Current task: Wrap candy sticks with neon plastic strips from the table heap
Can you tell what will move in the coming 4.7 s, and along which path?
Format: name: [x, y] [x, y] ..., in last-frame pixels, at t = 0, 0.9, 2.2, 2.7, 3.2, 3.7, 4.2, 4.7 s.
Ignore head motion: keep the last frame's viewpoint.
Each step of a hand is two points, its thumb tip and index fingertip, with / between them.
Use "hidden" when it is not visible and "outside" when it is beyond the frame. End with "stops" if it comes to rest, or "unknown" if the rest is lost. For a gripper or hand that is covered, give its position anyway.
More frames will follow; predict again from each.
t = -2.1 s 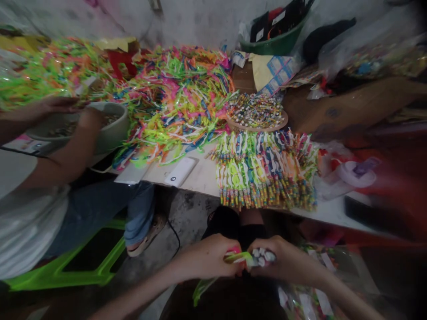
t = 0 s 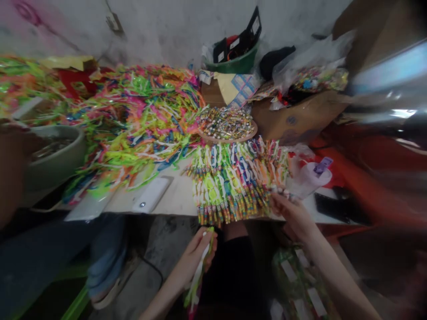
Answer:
bunch of white-tipped candy sticks: [287, 195] [246, 267] [249, 306] [305, 196] [288, 190] [244, 240] [243, 249] [240, 260]
bunch of yellow, white and pink plastic strips: [201, 269] [180, 310] [193, 314] [228, 291] [227, 280] [220, 251] [196, 255] [195, 250]
candy stick with yellow tassel: hidden [221, 264] hidden [288, 183] [277, 183] hidden hidden hidden
left hand: [214, 232]/[215, 241] [220, 269]/[223, 280] [227, 294]/[218, 310] [223, 268]/[227, 285] [230, 272]/[231, 285] [226, 252]/[229, 241] [222, 248]/[221, 241] [220, 250]/[216, 248]
right hand: [272, 197]/[272, 196] [237, 259]/[222, 257] outside [290, 189]/[289, 195] [278, 188]/[283, 188] [242, 243]/[232, 235] [239, 248]/[227, 241] [247, 252]/[222, 242]

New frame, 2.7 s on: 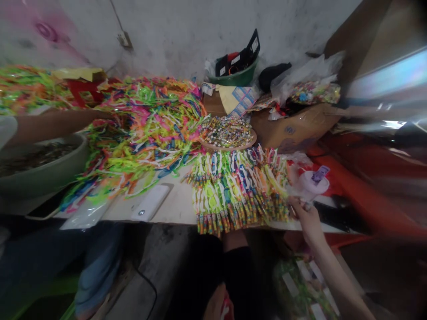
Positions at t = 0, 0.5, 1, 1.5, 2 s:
bunch of white-tipped candy sticks: [304, 204] [288, 198] [245, 250] [244, 260] [241, 271]
bunch of yellow, white and pink plastic strips: [228, 307] [227, 295] [220, 262] [195, 266] [194, 261]
candy stick with yellow tassel: [287, 191] [276, 191] hidden hidden hidden
left hand: [223, 281]/[226, 300] [230, 285]/[230, 300] [226, 263]/[229, 251] [223, 259]/[221, 251] [220, 261]/[216, 259]
right hand: [289, 197]/[288, 203] [277, 196]/[282, 196] [242, 253]/[232, 245] [240, 258]/[228, 251] [248, 263]/[222, 252]

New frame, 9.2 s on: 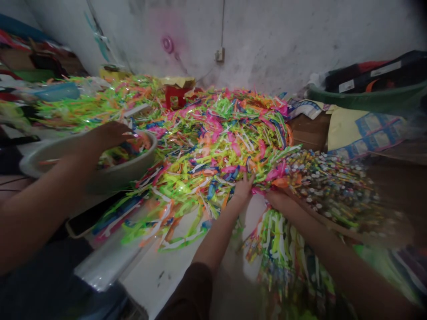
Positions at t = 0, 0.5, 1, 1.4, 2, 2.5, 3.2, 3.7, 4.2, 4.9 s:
bunch of white-tipped candy sticks: hidden hidden [256, 217] outside hidden hidden hidden hidden hidden hidden
left hand: [249, 190]/[254, 174] [256, 189]/[256, 181] [251, 188]/[248, 180] [243, 193]/[239, 185] [237, 190]/[231, 180] outside unknown

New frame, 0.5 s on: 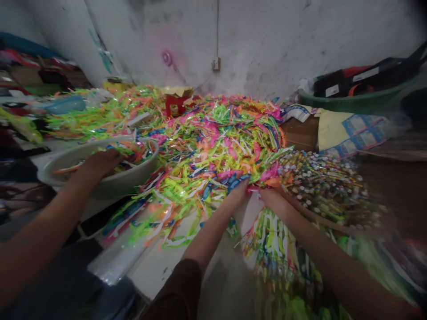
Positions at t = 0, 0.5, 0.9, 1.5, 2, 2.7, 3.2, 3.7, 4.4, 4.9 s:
bunch of white-tipped candy sticks: hidden [250, 215] outside hidden hidden hidden hidden hidden hidden hidden
left hand: [252, 189]/[252, 181] [246, 188]/[243, 181] [238, 193]/[235, 186] [231, 190]/[226, 181] outside unknown

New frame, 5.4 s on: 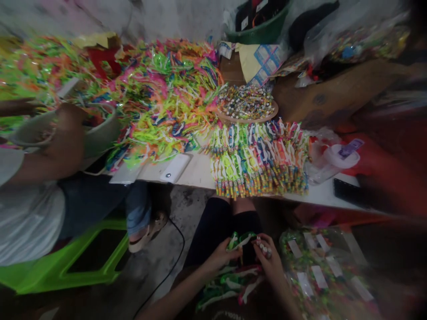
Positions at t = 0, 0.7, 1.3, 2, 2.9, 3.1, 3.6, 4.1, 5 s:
bunch of white-tipped candy sticks: [264, 248] [251, 251] [266, 227] [259, 224] [257, 219] [260, 221] [258, 212] [260, 212] [248, 227]
bunch of green and white plastic strips: [239, 243] [238, 239] [220, 218] [213, 226] [219, 230] [220, 222] [214, 212] [196, 202] [199, 198]
candy stick with green tassel: hidden hidden hidden hidden hidden hidden [244, 206] [242, 208] [238, 222]
left hand: [244, 253]/[239, 245] [243, 242]/[240, 241] [225, 221]/[222, 218] [221, 226]/[216, 216] [228, 220]/[230, 217] [228, 212]/[230, 218] [233, 215]/[236, 210] [228, 211]/[236, 206] [226, 219]/[236, 215]
right hand: [255, 244]/[252, 243] [241, 251]/[242, 254] [257, 223]/[255, 225] [251, 221]/[255, 218] [251, 216]/[253, 217] [250, 218]/[252, 218] [245, 210]/[244, 205] [243, 210]/[244, 214] [240, 228]/[242, 233]

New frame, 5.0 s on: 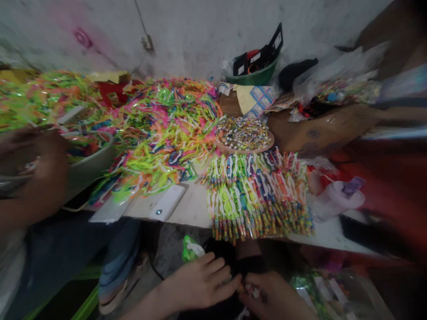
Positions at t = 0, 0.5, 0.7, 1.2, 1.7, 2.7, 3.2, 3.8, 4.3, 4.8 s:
bunch of white-tipped candy sticks: [254, 292] [284, 263] [311, 220] [311, 208] [261, 242] [255, 257] [246, 270] [273, 284] [271, 289] [273, 289]
bunch of green and white plastic strips: [193, 251] [184, 233] [192, 243] [207, 258] [212, 238] hidden hidden hidden hidden hidden
candy stick with green tassel: [241, 285] [256, 241] [297, 211] [299, 201] hidden hidden hidden hidden hidden hidden
candy stick with green tassel: hidden hidden hidden hidden [242, 240] [236, 246] [234, 253] [239, 215] [239, 214] hidden
left hand: [227, 284]/[238, 277] [213, 281]/[220, 261] [216, 266]/[219, 259] [217, 262]/[217, 251] [238, 248]/[243, 235] [230, 253]/[241, 236] [232, 259]/[237, 256] [240, 214]/[244, 212] [238, 214]/[242, 211] outside/[248, 310]
right hand: [244, 294]/[247, 301] [269, 258]/[272, 265] [296, 214]/[297, 219] [298, 205]/[302, 206] [250, 242]/[247, 234] [251, 255]/[239, 246] [245, 268]/[235, 255] [262, 285]/[259, 276] [261, 289]/[257, 282] [265, 290]/[264, 283]

